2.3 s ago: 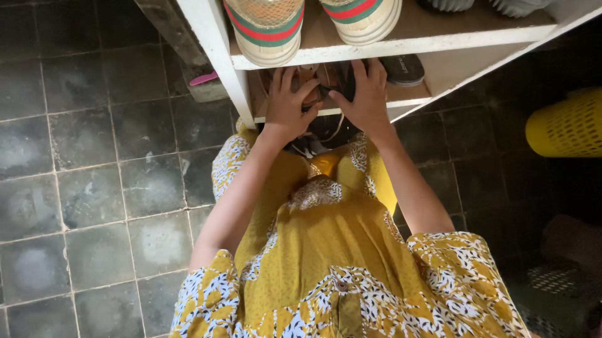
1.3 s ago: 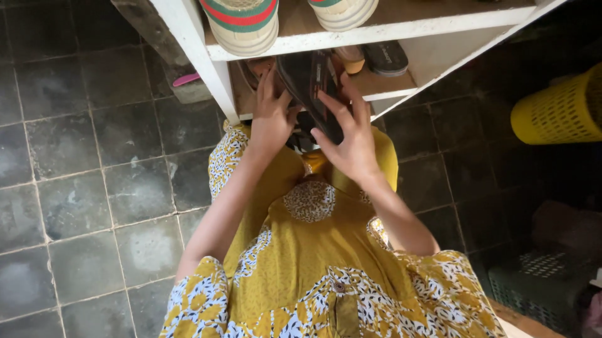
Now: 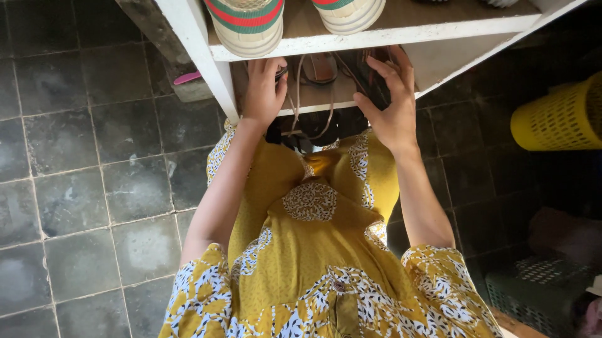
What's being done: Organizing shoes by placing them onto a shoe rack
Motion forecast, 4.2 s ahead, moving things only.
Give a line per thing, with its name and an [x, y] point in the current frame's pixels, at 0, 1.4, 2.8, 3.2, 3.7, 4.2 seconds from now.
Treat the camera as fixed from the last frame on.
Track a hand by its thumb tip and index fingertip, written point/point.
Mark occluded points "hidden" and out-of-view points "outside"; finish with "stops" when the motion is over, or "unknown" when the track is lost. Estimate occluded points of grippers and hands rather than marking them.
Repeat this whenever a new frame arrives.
black flat sandal: [373, 78] [325, 55] [335, 59] [350, 42] outside hidden
left hand: [283, 78]/[282, 65] [319, 82]/[299, 54] [370, 87]/[378, 63] [424, 20]/outside outside outside
right hand: [358, 98]/[371, 61] [343, 41]/[371, 22] [375, 47]/[398, 32] [511, 16]/outside unknown

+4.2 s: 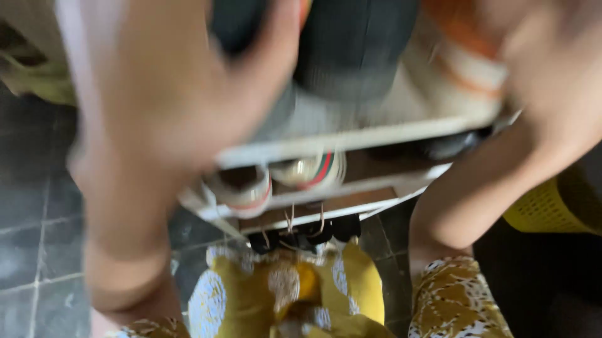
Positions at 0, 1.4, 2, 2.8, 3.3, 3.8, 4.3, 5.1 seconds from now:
black lace-up sneaker: [240, 33] [240, 33] [240, 33] [240, 33] [139, 105] [106, 83] [10, 140] outside
beige sneaker with orange heel: [459, 52] [459, 52] [459, 52] [459, 52] [459, 52] [394, 41] hidden outside
left hand: [275, 23]/outside [275, 190]/[286, 132] [261, 192]/[277, 134] [239, 179]/[226, 96] [272, 139]/[227, 130] [244, 186]/[219, 130] [143, 291]/[177, 197] outside
right hand: [513, 2]/[522, 1] [385, 111]/[403, 109] [369, 117]/[388, 111] [364, 124]/[386, 118] [383, 204]/[389, 133] [386, 188]/[350, 132] unknown

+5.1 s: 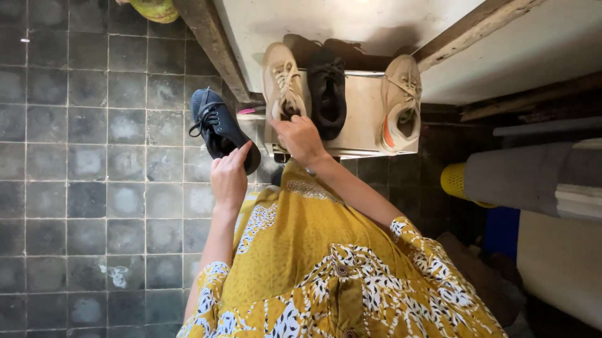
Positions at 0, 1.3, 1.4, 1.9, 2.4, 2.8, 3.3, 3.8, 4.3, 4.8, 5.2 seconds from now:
black lace-up sneaker: [220, 130] [216, 113] [216, 113] [221, 103] [256, 94] [273, 91] [252, 105] [284, 107] [346, 107] [397, 108] [375, 99]
black lace-up sneaker: [326, 94] [369, 94] [374, 92] [374, 95] [374, 95] [374, 95] [374, 95] [374, 95] [383, 106] [427, 105] [429, 109]
beige sneaker with orange heel: [401, 101] [401, 101] [401, 101] [409, 100] [417, 103] [403, 84] [327, 82] [326, 93] stops
left hand: [240, 158]/[248, 143] [234, 143]/[241, 127] [234, 143]/[241, 127] [238, 139]/[246, 124] [259, 142]/[276, 124] [270, 145]/[290, 124] [255, 156]/[271, 136] [277, 162]/[300, 140] [333, 161]/[358, 144] [387, 161]/[409, 149] [382, 140]/[389, 132]
right hand: [279, 138]/[268, 120] [362, 125]/[366, 116] [367, 128]/[371, 120] [395, 135]/[418, 122] [404, 140]/[422, 137] [390, 137]/[412, 140] [327, 124]/[338, 116] [333, 130]/[353, 108] [375, 134]/[380, 126] [412, 141]/[419, 134] [414, 143]/[422, 135]

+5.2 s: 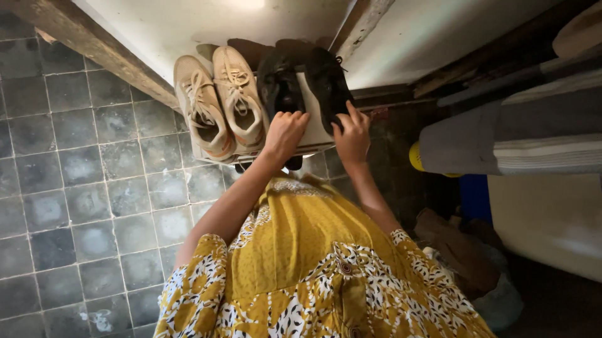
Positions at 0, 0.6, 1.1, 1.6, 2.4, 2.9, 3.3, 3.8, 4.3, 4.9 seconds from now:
beige sneaker with orange heel: [203, 105] [195, 98] [204, 99] [207, 93] [213, 109] [213, 109] [213, 109] [204, 103] [194, 113] [186, 117]
beige sneaker with orange heel: [238, 96] [238, 96] [238, 96] [238, 96] [238, 96] [238, 96] [238, 96] [246, 102] [236, 112] [224, 118]
left hand: [301, 127]/[306, 119] [229, 105]/[185, 86] [244, 131]/[224, 100] [248, 133]/[231, 105] outside outside [351, 223]/[356, 203] [234, 129]/[196, 115] [225, 146]/[191, 119] [215, 158]/[197, 140]
right hand: [334, 124]/[338, 116] [334, 125]/[347, 99] [332, 123]/[338, 113] [324, 122]/[333, 112] [298, 132]/[298, 119] [294, 125]/[293, 114] [296, 125]/[293, 109] [259, 154]/[250, 130] [242, 164]/[252, 148] [234, 168]/[235, 147]

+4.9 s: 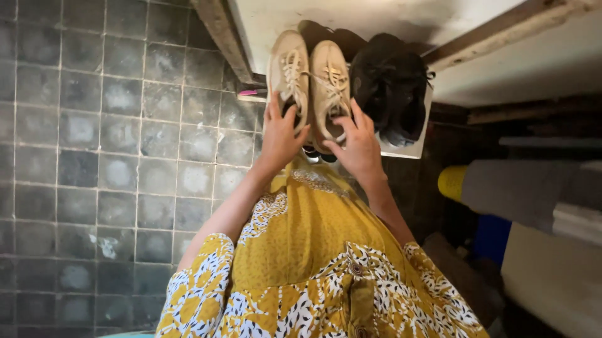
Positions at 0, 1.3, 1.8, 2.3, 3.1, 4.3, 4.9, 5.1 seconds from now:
black lace-up sneaker: [373, 83] [373, 83] [370, 89] [371, 105] [379, 110] [379, 110] [375, 104] [372, 101]
black lace-up sneaker: [406, 96] [406, 96] [410, 98] [408, 112] [405, 115] [430, 111] stops
left hand: [305, 129]/[295, 106] [327, 126]/[323, 88] [330, 130]/[336, 93] [331, 134]/[339, 96] [321, 128]/[300, 84] [338, 135]/[330, 100] [340, 140]/[329, 130] [339, 136]/[326, 131]
right hand: [326, 144]/[337, 124] [356, 142]/[376, 121] [373, 133]/[389, 125] [366, 146]/[383, 142] [385, 157]/[394, 148] [371, 154]/[381, 132] [377, 145]/[370, 129] [375, 151]/[379, 129]

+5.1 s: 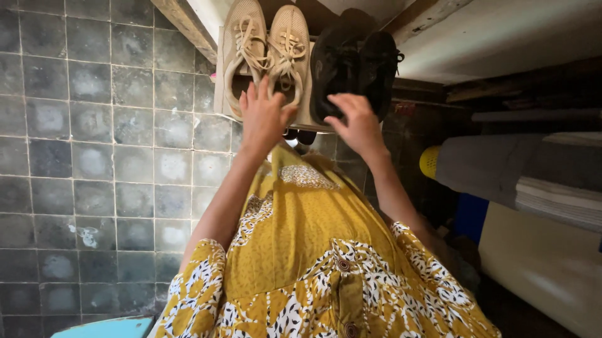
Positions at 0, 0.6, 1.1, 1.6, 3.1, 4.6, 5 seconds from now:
black lace-up sneaker: [377, 75] [375, 72] [364, 70] [350, 74] [350, 74] [374, 69] [368, 69]
beige sneaker with orange heel: [244, 57] [244, 51] [236, 49] [236, 53] [231, 51] [251, 54] [246, 58]
beige sneaker with orange heel: [289, 62] [289, 62] [289, 62] [276, 60] [275, 59] [294, 55] [288, 61]
left hand: [292, 109]/[278, 103] [270, 82]/[251, 71] [264, 94]/[246, 76] [242, 92]/[235, 77] [222, 76]/[222, 58] [290, 112]/[289, 93] [265, 72]/[257, 52]
right hand: [328, 122]/[329, 98] [344, 89]/[363, 93] [338, 94]/[355, 92] [255, 119]/[260, 97] [307, 107]/[317, 87] [335, 117]/[343, 102] [325, 101]/[330, 78]

